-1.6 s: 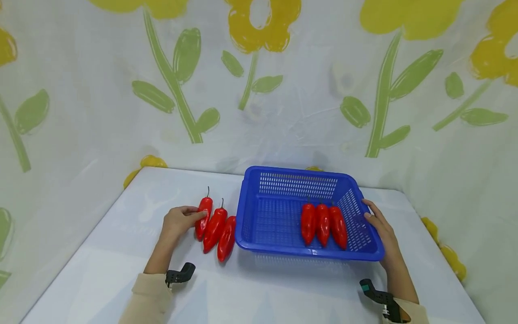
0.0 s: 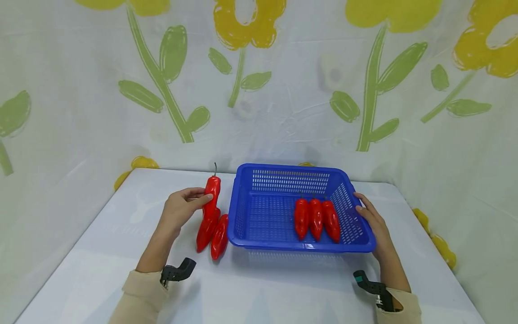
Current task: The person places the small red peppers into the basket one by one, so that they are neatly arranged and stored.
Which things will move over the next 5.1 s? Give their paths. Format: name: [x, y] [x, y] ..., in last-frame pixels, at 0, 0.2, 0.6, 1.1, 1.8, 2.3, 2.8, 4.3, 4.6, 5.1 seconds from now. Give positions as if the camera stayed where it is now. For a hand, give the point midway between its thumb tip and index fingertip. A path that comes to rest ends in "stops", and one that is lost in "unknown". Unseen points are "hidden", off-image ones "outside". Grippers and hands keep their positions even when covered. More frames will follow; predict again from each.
small red pepper: [211, 196] [218, 193] [231, 189] [248, 190] [264, 192] [276, 203] [282, 211] [287, 217] stops
left hand: [204, 194] [211, 191] [224, 186] [243, 185] [259, 187] [272, 198] [277, 201] [288, 188] [277, 179] [236, 177]

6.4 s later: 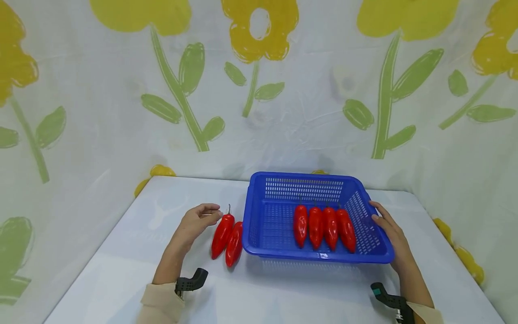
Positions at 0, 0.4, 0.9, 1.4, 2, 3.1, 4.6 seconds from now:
small red pepper: [223, 235] [223, 235] [220, 231] [220, 226] [218, 216] [224, 208] [264, 192]
left hand: [217, 212] [217, 217] [220, 227] [217, 225] [214, 214] [219, 202] [258, 185]

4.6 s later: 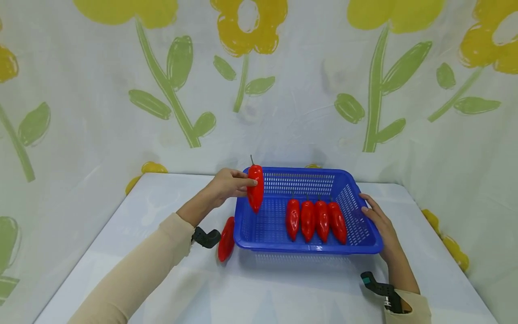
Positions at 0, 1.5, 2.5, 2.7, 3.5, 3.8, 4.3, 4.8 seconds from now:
small red pepper: [255, 187] [276, 211] [283, 215] [281, 217] stops
left hand: [250, 181] [274, 203] [280, 207] [279, 206] [277, 193] [269, 180] [242, 184] [227, 201]

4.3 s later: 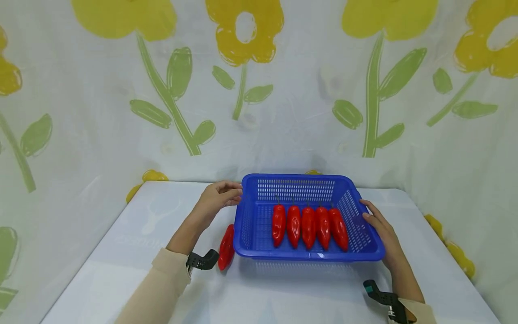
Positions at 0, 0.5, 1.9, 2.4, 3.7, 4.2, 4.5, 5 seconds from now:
small red pepper: [227, 248] [227, 248] [225, 247] [222, 239] [233, 208] [245, 203] [255, 203] [264, 208]
left hand: [240, 190] [226, 207] [226, 238] [221, 234] [229, 200] [241, 195] [250, 196] [261, 205]

